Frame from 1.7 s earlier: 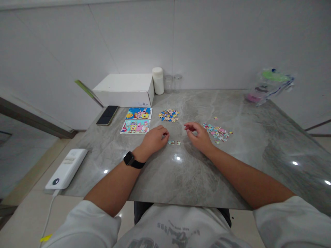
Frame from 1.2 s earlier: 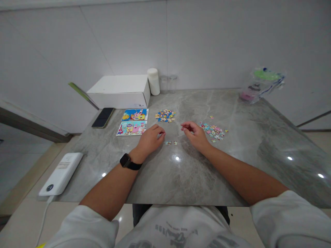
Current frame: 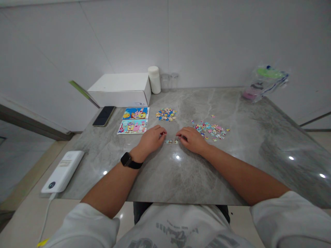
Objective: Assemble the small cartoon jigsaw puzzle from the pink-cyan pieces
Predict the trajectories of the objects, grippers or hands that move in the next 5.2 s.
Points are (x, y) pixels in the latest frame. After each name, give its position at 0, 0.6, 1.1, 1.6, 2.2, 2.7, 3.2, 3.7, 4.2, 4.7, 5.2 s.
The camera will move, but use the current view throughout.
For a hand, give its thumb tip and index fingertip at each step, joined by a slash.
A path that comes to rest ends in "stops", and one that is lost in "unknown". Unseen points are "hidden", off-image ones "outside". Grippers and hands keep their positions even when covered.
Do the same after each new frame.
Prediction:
yellow-white puzzle piece: hidden hidden hidden hidden hidden (209, 130) (206, 123) (170, 127) (171, 132) stops
left hand: (165, 135)/(166, 135) (165, 135)/(167, 135) (168, 135)/(169, 136) (169, 136)/(170, 137) (169, 137)/(170, 137) (169, 137)/(170, 137) (169, 137)/(171, 137) (169, 128)/(168, 132) (172, 130)/(168, 136) (171, 129)/(169, 137) (173, 133)/(169, 137)
right hand: (180, 138)/(176, 138) (199, 117)/(194, 117) (227, 122)/(224, 120) (209, 133)/(206, 133) (216, 131)/(209, 130) (212, 133)/(208, 132) (205, 125)/(207, 123) (169, 130)/(171, 126) (173, 136)/(172, 128) (172, 132)/(172, 129) (174, 130)/(174, 127)

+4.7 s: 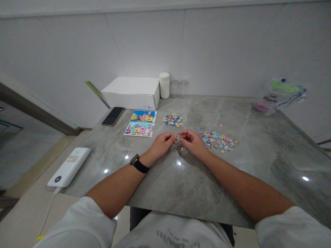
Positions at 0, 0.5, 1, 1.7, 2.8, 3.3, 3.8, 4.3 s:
yellow-white puzzle piece: (178, 138) (178, 137) (179, 139) (183, 140) (182, 149) stops
left hand: (178, 136)/(175, 143) (179, 139)/(175, 143) (178, 141)/(177, 145) (176, 142)/(178, 143) (179, 151)/(180, 152) (179, 150)/(181, 152) (171, 141)/(174, 140) (174, 149)/(175, 147)
right hand: (179, 139)/(179, 135) (181, 137)/(180, 133) (181, 142)/(178, 137) (186, 142)/(182, 140) (187, 150)/(184, 150) (187, 149)/(184, 149) (186, 150)/(183, 148) (184, 150)/(181, 149)

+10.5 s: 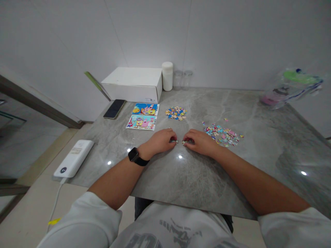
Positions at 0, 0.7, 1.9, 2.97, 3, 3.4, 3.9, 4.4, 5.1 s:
left hand: (175, 143)/(176, 141) (175, 133)/(176, 134) (178, 134)/(179, 135) (180, 137)/(181, 137) (180, 137)/(181, 137) (180, 138)/(182, 138) (223, 135)/(222, 133) (213, 126)/(213, 126) (217, 131)/(216, 130)
right hand: (185, 144)/(184, 142) (191, 134)/(191, 132) (217, 134)/(216, 135) (229, 130)/(227, 132) (229, 129)/(227, 132) (232, 128)/(232, 132) (226, 130)/(225, 135) (234, 131)/(232, 132) (238, 132)/(232, 129)

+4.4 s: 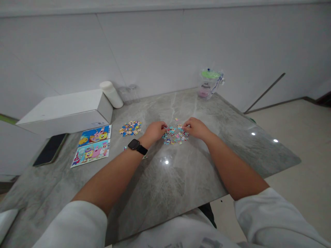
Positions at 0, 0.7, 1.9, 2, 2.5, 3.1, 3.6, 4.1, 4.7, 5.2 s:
cyan-pink puzzle piece: hidden hidden hidden hidden hidden (180, 126) (178, 124) (145, 131) (136, 139) (141, 140)
left hand: (166, 130)/(167, 129) (171, 133)/(170, 132) (178, 130)/(178, 129) (177, 129)/(176, 129) (170, 124)/(173, 124) (177, 127)/(179, 126) (176, 127)/(178, 126) (145, 134)/(147, 130) (136, 141)/(134, 137) (133, 138)/(132, 135)
right hand: (183, 128)/(183, 129) (188, 127)/(184, 126) (187, 122)/(186, 124) (187, 122)/(186, 125) (189, 123)/(186, 123) (183, 128)/(182, 128) (185, 125)/(183, 124) (175, 127)/(170, 125) (141, 145)/(138, 139) (144, 142)/(141, 140)

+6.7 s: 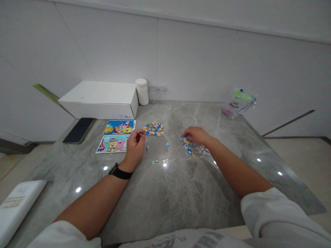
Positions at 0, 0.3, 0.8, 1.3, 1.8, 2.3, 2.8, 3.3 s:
cyan puzzle piece: (184, 136) (187, 135) (168, 139) (154, 142) (151, 142) stops
left hand: (145, 135)/(144, 132) (143, 134)/(143, 131) (144, 135)/(145, 133) (139, 134)/(142, 131) (141, 134)/(142, 132) (146, 147)/(147, 144) (144, 150)/(146, 149) (136, 150)/(139, 148)
right hand: (188, 138)/(184, 137) (189, 136)/(188, 136) (169, 141)/(169, 138) (156, 142)/(155, 141) (154, 141)/(153, 141) (158, 141)/(155, 139) (201, 134)/(199, 132) (208, 137)/(206, 135)

